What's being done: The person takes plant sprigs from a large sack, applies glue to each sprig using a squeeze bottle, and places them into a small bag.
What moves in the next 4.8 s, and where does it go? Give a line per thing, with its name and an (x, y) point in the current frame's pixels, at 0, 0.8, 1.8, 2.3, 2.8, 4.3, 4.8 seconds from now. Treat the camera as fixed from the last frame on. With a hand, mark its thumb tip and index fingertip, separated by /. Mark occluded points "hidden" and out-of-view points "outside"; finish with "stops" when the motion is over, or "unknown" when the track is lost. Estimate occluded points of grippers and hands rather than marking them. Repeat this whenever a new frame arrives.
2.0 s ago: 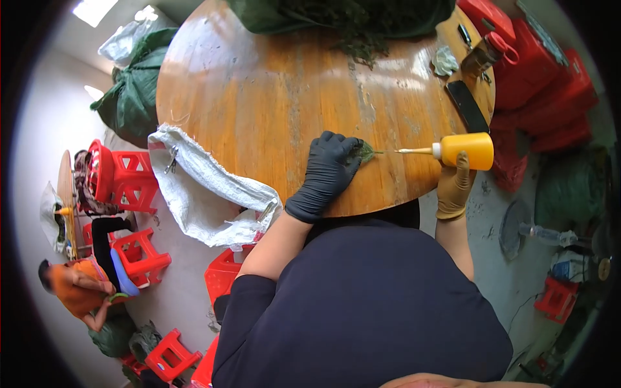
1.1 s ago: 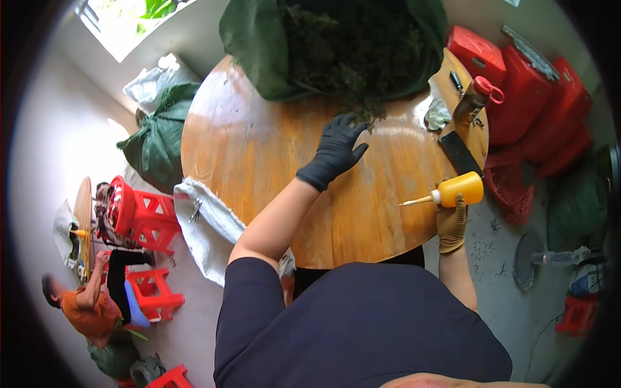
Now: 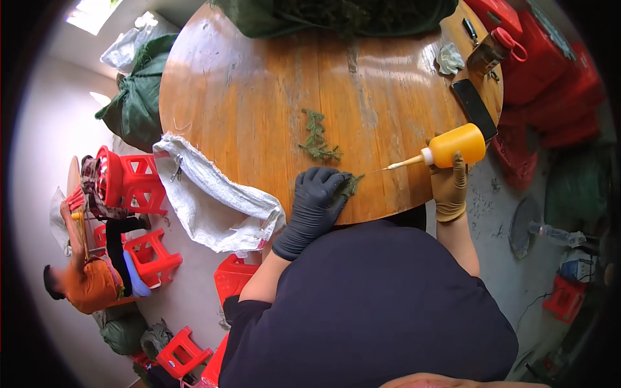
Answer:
yellow glue squeeze bottle: (455, 146) (413, 157) (452, 153) (457, 146) (461, 147) (398, 160) (424, 165)
green plant sprig: (320, 150) (320, 150) (320, 150) (320, 150) hidden (332, 188) (333, 186)
left hand: (343, 196)/(341, 172) (339, 195)/(334, 178) (338, 198)/(333, 181) (217, 222)/(203, 213) (338, 158)/(346, 143) (331, 192)/(324, 177) (331, 192)/(323, 178)
right hand: (459, 153)/(452, 136) (402, 166)/(405, 146) (451, 159)/(451, 140) (460, 151)/(454, 131) (464, 155)/(458, 134) (386, 171)/(389, 145) (412, 172)/(414, 152)

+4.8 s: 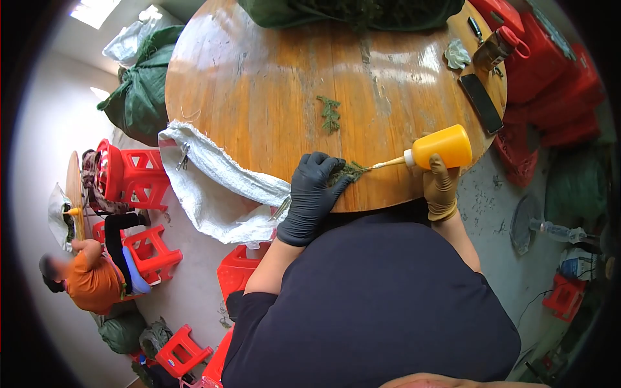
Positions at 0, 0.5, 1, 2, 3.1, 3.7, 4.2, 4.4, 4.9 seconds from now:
yellow glue squeeze bottle: (440, 149) (458, 144) (463, 139) (467, 141) (466, 152) (438, 155) (456, 153) (457, 152) (461, 131)
green plant sprig: (329, 113) (329, 113) (329, 113) (360, 173) (370, 172) (370, 173) (371, 170) (375, 172) (379, 167)
left hand: (347, 178)/(340, 163) (343, 180)/(338, 164) (220, 185)/(206, 176) (345, 180)/(351, 162) (357, 179)/(358, 168) (359, 180)/(359, 166) (362, 178)/(363, 164) (375, 178)/(377, 161) (376, 172)/(378, 158)
right hand: (429, 155)/(430, 138) (456, 149)/(454, 132) (467, 146)/(457, 126) (471, 149)/(459, 129) (467, 158)/(462, 139) (431, 161)/(431, 140) (448, 160)/(451, 140) (449, 158)/(451, 140) (453, 139)/(456, 118)

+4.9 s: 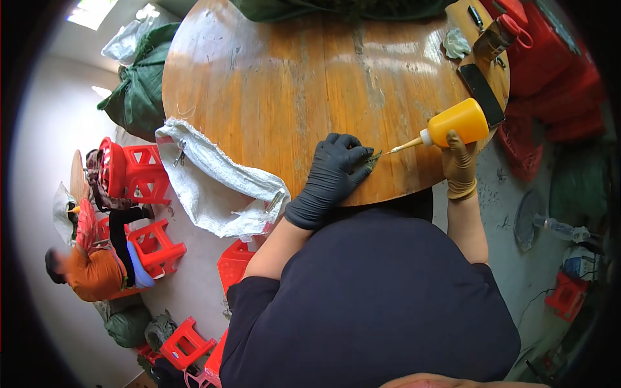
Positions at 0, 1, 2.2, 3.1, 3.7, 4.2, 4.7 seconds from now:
yellow glue squeeze bottle: (457, 124) (473, 122) (478, 119) (481, 121) stops
white woven bag: (216, 181) (216, 181) (199, 189) (165, 164) stops
green plant sprig: (370, 161) (218, 197) hidden hidden hidden hidden hidden
bunch of green sprigs: hidden hidden hidden hidden (313, 4) (328, 63) (327, 68)
left hand: (367, 167)/(368, 152) (229, 196)/(203, 183) (189, 241)/(178, 225) outside (294, 7)/outside (315, 83)/(327, 42) (350, 1)/outside
right hand: (448, 133)/(452, 110) (479, 129)/(469, 107) (489, 128)/(469, 104) (492, 130)/(474, 110) stops

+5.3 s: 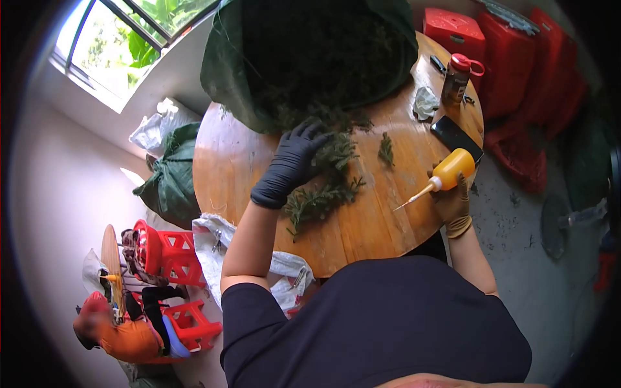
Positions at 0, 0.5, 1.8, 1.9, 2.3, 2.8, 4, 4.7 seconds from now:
yellow glue squeeze bottle: (452, 170) (451, 170) (448, 170) (449, 170) (449, 170) (449, 171) (403, 211) (413, 215)
bunch of green sprigs: (328, 170) (317, 165) stops
left hand: (320, 161)/(329, 136) (302, 233)/(284, 210) (359, 243)/(328, 226) (363, 241)/(330, 223) (347, 248)/(333, 230) (347, 255)/(342, 237) (354, 249)/(352, 235) (354, 250)/(351, 234)
right hand: (461, 172)/(444, 162) (460, 173)/(445, 159) (459, 173)/(442, 160) (458, 173)/(442, 160) (459, 173)/(442, 161) (459, 174)/(443, 160) (398, 224)/(397, 196) (402, 228)/(405, 202)

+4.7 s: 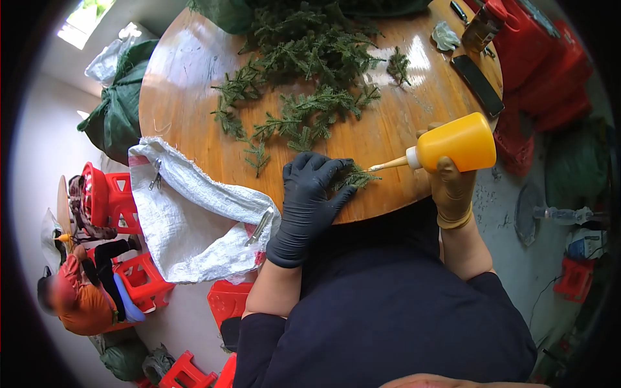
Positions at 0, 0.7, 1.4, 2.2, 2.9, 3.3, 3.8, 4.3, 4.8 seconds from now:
yellow glue squeeze bottle: (454, 145) (478, 159) (455, 144) (470, 133) (474, 134) (474, 135) (459, 141) (412, 151) (430, 151)
green plant sprig: (257, 157) (257, 157) (257, 157) (257, 157) (302, 177) (328, 188) stops
right hand: (440, 161)/(438, 126) (468, 170)/(470, 135) (441, 159)/(441, 124) (475, 142)/(465, 117) (481, 143)/(467, 118) (482, 144)/(467, 119) (464, 151)/(452, 123) (400, 169)/(400, 131) (420, 168)/(416, 130)

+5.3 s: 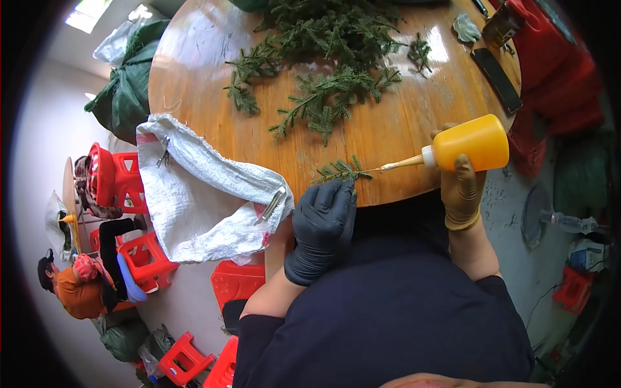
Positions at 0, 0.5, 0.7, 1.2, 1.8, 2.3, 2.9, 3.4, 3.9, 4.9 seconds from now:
yellow glue squeeze bottle: (469, 145) (487, 137) (485, 135) (491, 137) (493, 137) (491, 135) (496, 142) (473, 141) (493, 145) (500, 138)
green plant sprig: (343, 173) (279, 170) (204, 197) hidden hidden hidden hidden hidden hidden hidden
green plant sprig: hidden hidden (325, 126) (325, 126) (359, 156) (379, 162) (387, 171) (387, 172) (386, 171) (207, 210)
left hand: (349, 194)/(348, 182) (268, 195)/(264, 190) (197, 213)/(190, 200) (369, 184)/(367, 160) (350, 162)/(349, 146) (365, 185)/(361, 153) (376, 181)/(376, 158) (374, 182)/(375, 157) (375, 182)/(376, 157) (206, 215)/(185, 199)
right hand: (460, 158)/(459, 124) (487, 143)/(481, 120) (486, 142)/(479, 119) (499, 147)/(483, 121) (505, 147)/(484, 119) (501, 145)/(483, 117) (502, 154)/(487, 123) (464, 156)/(458, 119) (489, 155)/(488, 125) (499, 143)/(494, 120)

